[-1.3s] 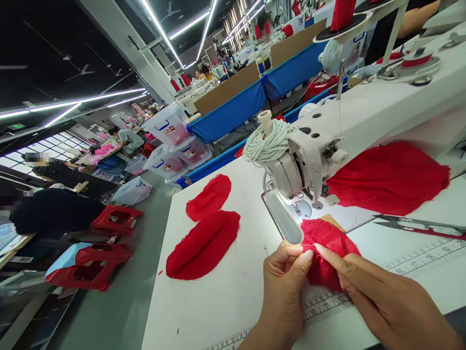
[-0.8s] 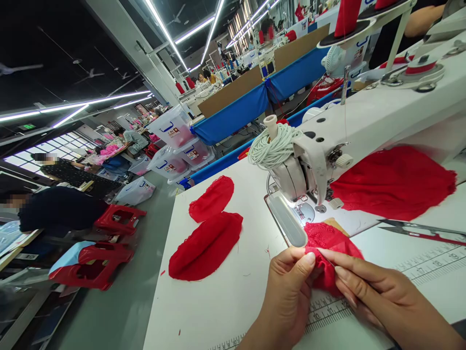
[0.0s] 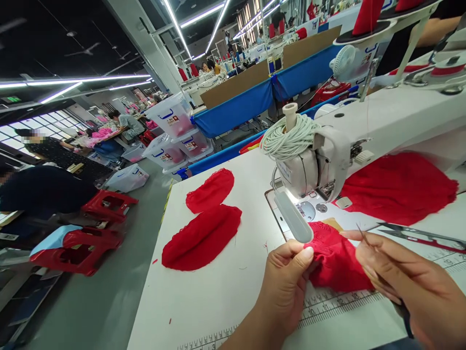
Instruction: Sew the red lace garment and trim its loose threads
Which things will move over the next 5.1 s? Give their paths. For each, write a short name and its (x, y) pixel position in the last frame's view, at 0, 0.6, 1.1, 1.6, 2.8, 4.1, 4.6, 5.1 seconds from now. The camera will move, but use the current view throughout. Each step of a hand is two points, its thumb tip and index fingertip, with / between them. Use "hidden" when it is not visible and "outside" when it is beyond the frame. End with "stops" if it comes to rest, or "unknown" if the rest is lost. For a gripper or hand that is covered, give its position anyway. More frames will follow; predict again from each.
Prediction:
red lace garment: (336, 259) (327, 256) (332, 262) (332, 261) (334, 265) stops
red and black thread snips: (424, 238) (424, 238) (424, 238) (424, 238) (424, 238) (424, 238) (415, 252) (408, 265)
thin metal pick with dark handle: (382, 277) (373, 270) (365, 264) (364, 252) (356, 247) hidden hidden hidden
left hand: (318, 250)/(318, 253) (327, 256)/(327, 267) (325, 253)/(324, 262) (323, 252)/(321, 260) (326, 253)/(323, 265) (324, 252)/(320, 260) (314, 246)/(317, 257) (325, 252)/(320, 257)
right hand: (354, 251)/(339, 242) (342, 258)/(335, 259) (337, 255)/(329, 253) (336, 240)/(337, 255) (325, 247)/(337, 257) (342, 246)/(326, 234) unknown

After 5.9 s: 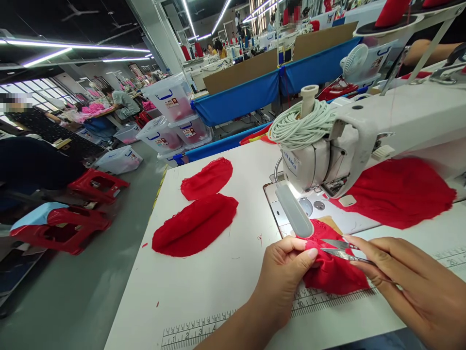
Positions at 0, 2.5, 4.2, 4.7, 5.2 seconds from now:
red lace garment: (332, 262) (343, 262) (333, 259) (332, 256) (332, 254)
red and black thread snips: (357, 256) (408, 233) (420, 231) stops
right hand: (361, 269)/(342, 235) (413, 249)/(395, 231) (351, 270)/(327, 250) (350, 282)/(331, 246) (352, 283)/(323, 249)

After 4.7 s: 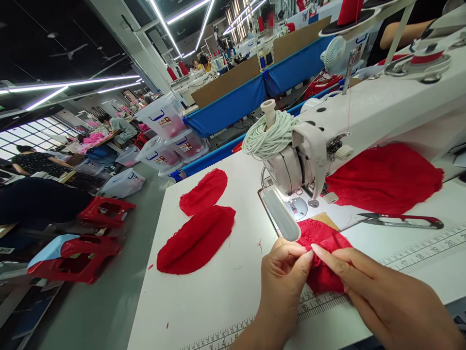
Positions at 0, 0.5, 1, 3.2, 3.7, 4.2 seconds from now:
red lace garment: (325, 257) (324, 254) (323, 261) hidden (342, 292) (360, 323)
thin metal pick with dark handle: hidden hidden (347, 254) hidden (383, 307) (377, 283)
right hand: (348, 280)/(320, 247) (348, 281)/(313, 251) (326, 245)/(327, 259) unknown

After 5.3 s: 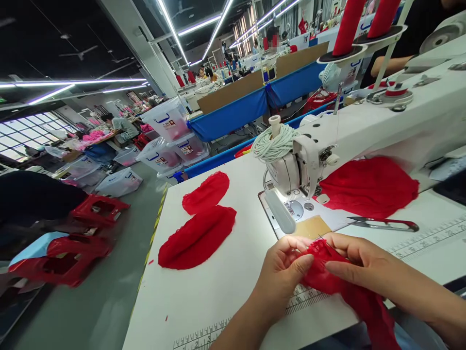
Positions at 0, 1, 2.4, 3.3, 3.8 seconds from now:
red lace garment: (342, 282) (325, 273) (327, 270) (326, 270) (329, 266)
left hand: (318, 256)/(308, 257) (318, 252)/(316, 258) (312, 246)/(317, 256) (310, 248)/(314, 260) (307, 241)/(313, 251)
right hand: (320, 262)/(321, 265) (319, 247)/(316, 255) (318, 234)/(321, 248) (322, 236)/(322, 243) (339, 256)/(316, 238)

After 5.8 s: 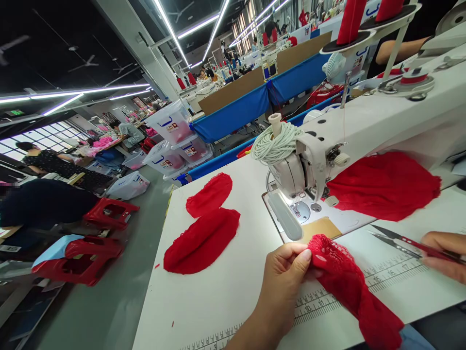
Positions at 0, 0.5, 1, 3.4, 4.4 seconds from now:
red lace garment: (348, 282) (348, 286) (347, 285) (353, 281) (339, 278)
red and black thread snips: hidden (347, 252) (340, 253) (379, 218) (379, 218)
left hand: (316, 249)/(319, 256) (312, 247)/(322, 258) (314, 250)/(322, 261) (327, 256)/(326, 260) (312, 246)/(307, 247)

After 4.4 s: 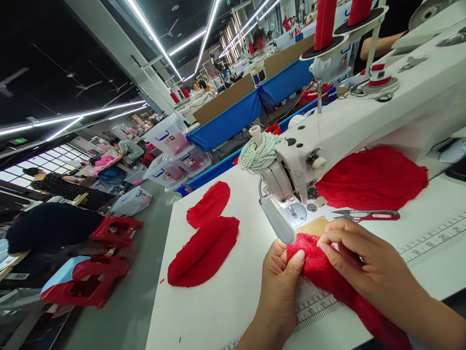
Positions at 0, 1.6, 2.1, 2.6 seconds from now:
red lace garment: (333, 278) (342, 284) (339, 283) (336, 285)
red and black thread snips: (366, 215) (367, 222) (353, 231) (335, 243)
left hand: (305, 248)/(303, 249) (314, 255)/(305, 245) stops
right hand: (327, 243)/(326, 255) (366, 226)/(363, 219) unknown

